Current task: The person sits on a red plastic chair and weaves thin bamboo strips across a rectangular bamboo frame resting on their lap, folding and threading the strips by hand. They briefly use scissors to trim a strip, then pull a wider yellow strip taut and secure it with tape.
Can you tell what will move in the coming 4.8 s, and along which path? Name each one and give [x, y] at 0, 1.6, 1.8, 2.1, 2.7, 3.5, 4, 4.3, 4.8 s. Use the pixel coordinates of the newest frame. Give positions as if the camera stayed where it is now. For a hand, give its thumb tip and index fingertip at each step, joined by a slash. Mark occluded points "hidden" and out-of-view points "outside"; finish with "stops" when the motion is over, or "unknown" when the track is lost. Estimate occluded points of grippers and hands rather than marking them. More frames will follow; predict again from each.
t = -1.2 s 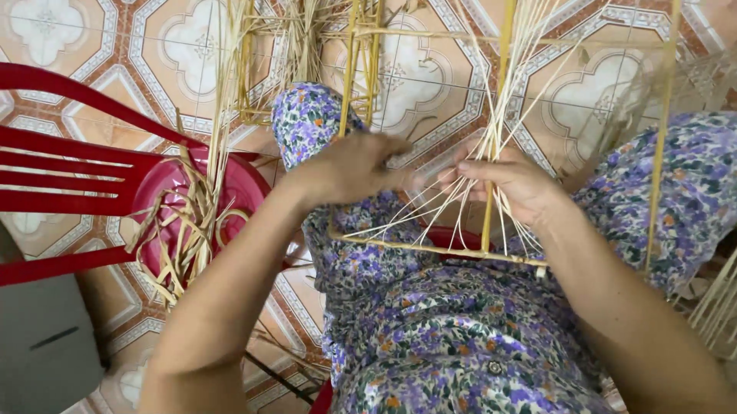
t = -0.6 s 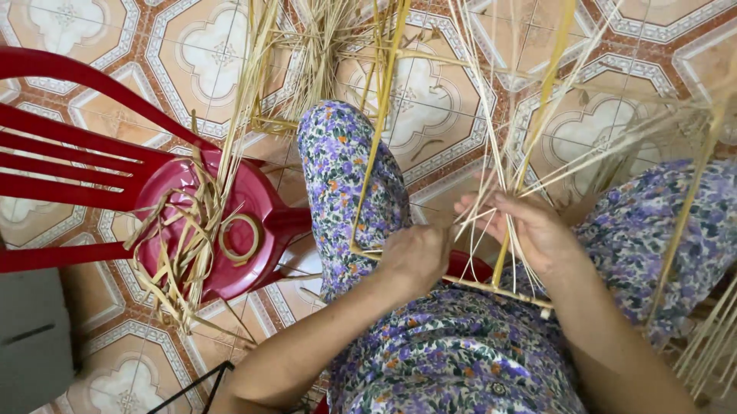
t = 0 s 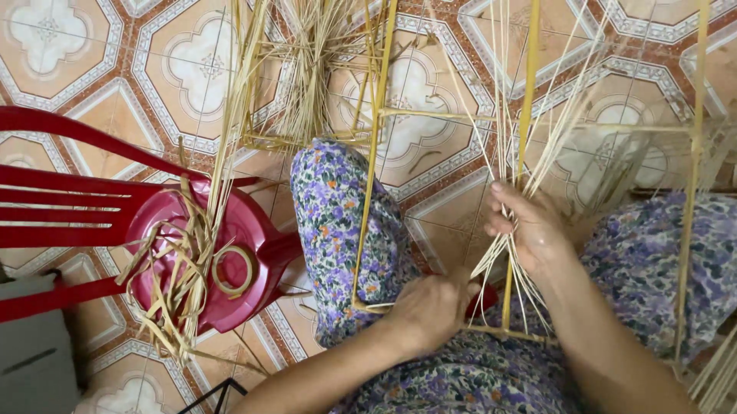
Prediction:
yellow-taped rectangular frame: [525, 122] hidden hidden [526, 112] [500, 123] [514, 125] stops
bunch of thin pale bamboo strips: [510, 201] hidden hidden [511, 198] [486, 188] [509, 163] [511, 151] [516, 147] [511, 142]
short flat tan tying strip: hidden [364, 89] [354, 61] [302, 66] [465, 135] [508, 152] [500, 147] [506, 145] [511, 137]
left hand: [476, 288]/[464, 289] [355, 76]/[351, 77] [341, 53]/[345, 53] [317, 73]/[323, 77] [471, 138]/[474, 148] [514, 155]/[490, 149] [496, 158]/[492, 159] [507, 160]/[500, 151] [503, 140]/[503, 134]

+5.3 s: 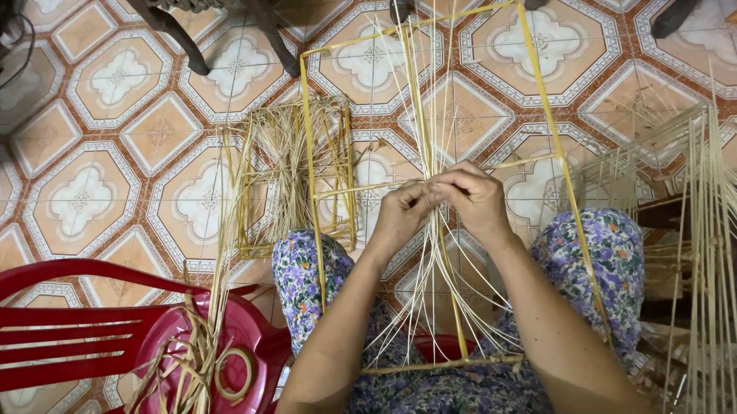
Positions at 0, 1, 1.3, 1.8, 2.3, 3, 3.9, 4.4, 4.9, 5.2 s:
yellow-taped rectangular frame: [433, 181] [433, 178] [430, 181] [423, 181] [428, 184] [429, 185] [432, 191] [427, 188] [390, 204] [360, 201]
bunch of thin pale bamboo strips: [433, 191] [434, 193] [432, 198] [425, 194] [429, 196] [429, 195] [430, 206] [427, 200] [391, 212] [361, 213]
left hand: [440, 198]/[445, 194] [428, 194]/[435, 194] [431, 205]/[431, 202] [435, 197]/[428, 198] [428, 203]/[419, 205] [417, 229]/[415, 230] [433, 181]/[411, 197] [430, 179]/[406, 193] [395, 197]/[375, 210] [362, 190]/[350, 211]
right hand: [436, 187]/[432, 185] [442, 193]/[445, 187] [442, 202]/[439, 197] [441, 190]/[429, 179] [441, 191]/[437, 185] [448, 189]/[451, 187] [584, 202]/[581, 185] [639, 312]/[667, 294] [638, 298]/[654, 282] [630, 300]/[656, 287]

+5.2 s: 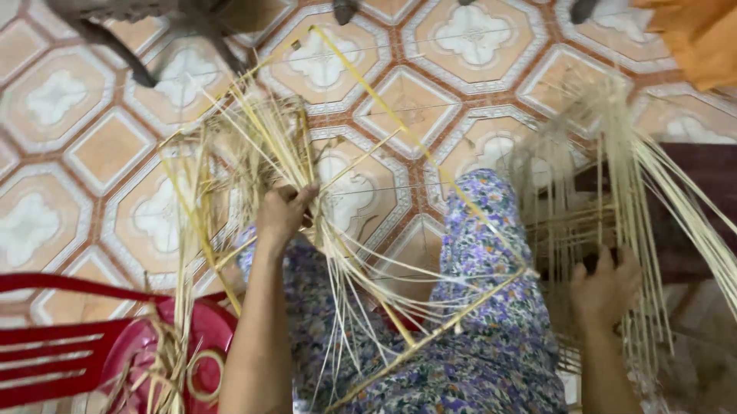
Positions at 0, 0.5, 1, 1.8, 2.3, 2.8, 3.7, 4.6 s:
yellow-taped rectangular frame: [311, 195] [197, 162] [273, 80] [295, 145] [277, 130] [270, 182] [247, 189] [247, 189]
bunch of thin pale bamboo strips: [313, 207] [202, 158] [275, 79] [284, 139] [269, 129] [266, 183] [247, 190] [247, 190]
bare pale rectangular frame: hidden hidden hidden hidden hidden hidden [667, 241] outside
left hand: [315, 185]/[306, 208] [186, 142]/[210, 157] [286, 74]/[309, 79] [323, 180]/[326, 176] [329, 157]/[336, 149] [315, 184]/[313, 182] [441, 177]/[452, 163] [393, 179]/[398, 172]
right hand: [582, 267]/[603, 252] [591, 268]/[601, 262] [543, 224]/[546, 203] [338, 171]/[338, 150] [348, 137]/[343, 113] [349, 160]/[347, 155] [661, 263]/[702, 240] outside

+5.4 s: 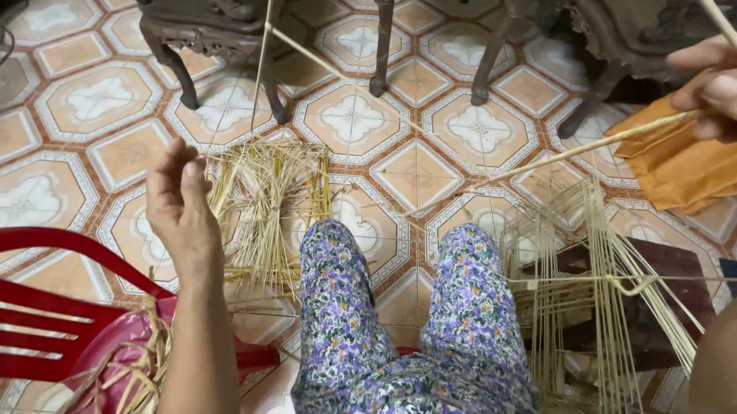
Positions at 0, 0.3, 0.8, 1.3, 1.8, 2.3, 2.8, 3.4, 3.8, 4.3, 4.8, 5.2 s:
bare pale rectangular frame: [466, 184] [444, 198] [385, 256] [389, 243] [393, 243] [393, 242] [404, 234] [380, 241] [383, 252] [383, 252] [398, 253] [405, 253]
roll of yellow tape: [176, 361] [176, 361] [176, 361] [176, 361] [176, 361] [176, 361] [188, 340] [188, 326] [356, 282] [351, 298] [279, 274] [277, 270]
left hand: [193, 164]/[182, 142] [201, 161]/[190, 131] [219, 243]/[247, 231] [254, 270]/[253, 249] [255, 275]/[244, 255] [257, 277]/[245, 256] [224, 348]/[203, 348] [209, 315]/[220, 317] [324, 274]/[339, 272] [305, 304]/[310, 309] [240, 268]/[238, 270] [249, 267]/[247, 267]
right hand: [700, 76]/[676, 69] [604, 46]/[574, 35] [431, 373]/[409, 353] [403, 358]/[397, 350] [408, 338]/[401, 337] [412, 250]/[406, 237] [426, 248]/[417, 240] [395, 251]/[386, 235] [404, 269]/[384, 264] [396, 288]/[379, 287] [296, 264]/[289, 263] [286, 260]/[283, 262]

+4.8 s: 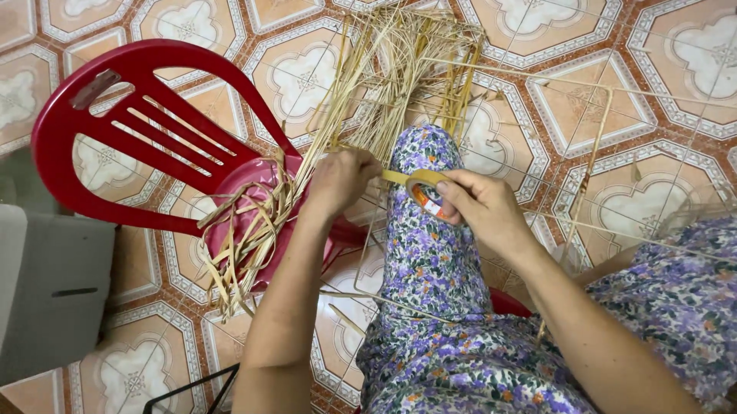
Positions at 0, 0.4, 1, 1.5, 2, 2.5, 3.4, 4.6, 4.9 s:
bare pale rectangular frame: [573, 222] [576, 224] [574, 226] [557, 233] [558, 229] [563, 231] [539, 227] outside [642, 257]
roll of yellow tape: [431, 193] [425, 188] [507, 205] outside outside outside outside outside outside
left hand: [378, 167]/[374, 168] [383, 169]/[381, 168] [385, 167]/[384, 185] [380, 171]/[380, 187] [382, 172]/[383, 186] [390, 172]/[387, 185] [688, 256]/[710, 246] outside [683, 270]/[671, 264]
right hand: [443, 187]/[432, 182] [434, 179]/[427, 179] [492, 187]/[477, 200] outside outside outside outside outside [717, 307]/outside

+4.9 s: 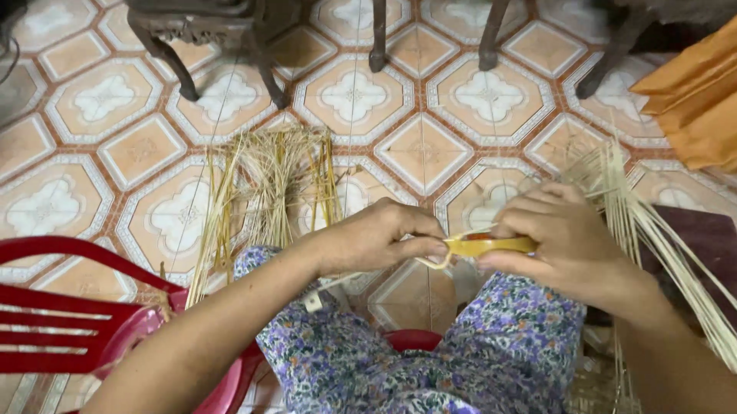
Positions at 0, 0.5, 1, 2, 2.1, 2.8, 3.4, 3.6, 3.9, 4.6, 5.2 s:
bare pale rectangular frame: [432, 255] [400, 262] [403, 258] [407, 262] [407, 261] [258, 223] [396, 256] [417, 245] [426, 255] [431, 265] [423, 269]
roll of yellow tape: [497, 241] [442, 261] [591, 249] [550, 247] [551, 248] [347, 183] [323, 234] [322, 239] [323, 252] [329, 256] [589, 232]
left hand: [442, 257]/[445, 253] [406, 260]/[410, 253] [406, 255]/[408, 251] [497, 251]/[502, 249] [508, 248]/[507, 247] [233, 164]/[247, 182] [288, 230]/[293, 243] [287, 241]/[296, 246] [295, 256]/[301, 254] [293, 278]/[295, 270] [286, 281]/[288, 278]
right hand: [485, 270]/[510, 250] [434, 274]/[454, 272] [574, 250]/[567, 247] [541, 247]/[545, 244] [544, 249]/[547, 249] [409, 189]/[403, 193] [350, 222]/[342, 229] [347, 230]/[337, 234] [341, 243]/[336, 250] [346, 232]/[343, 251] [581, 242]/[585, 235]

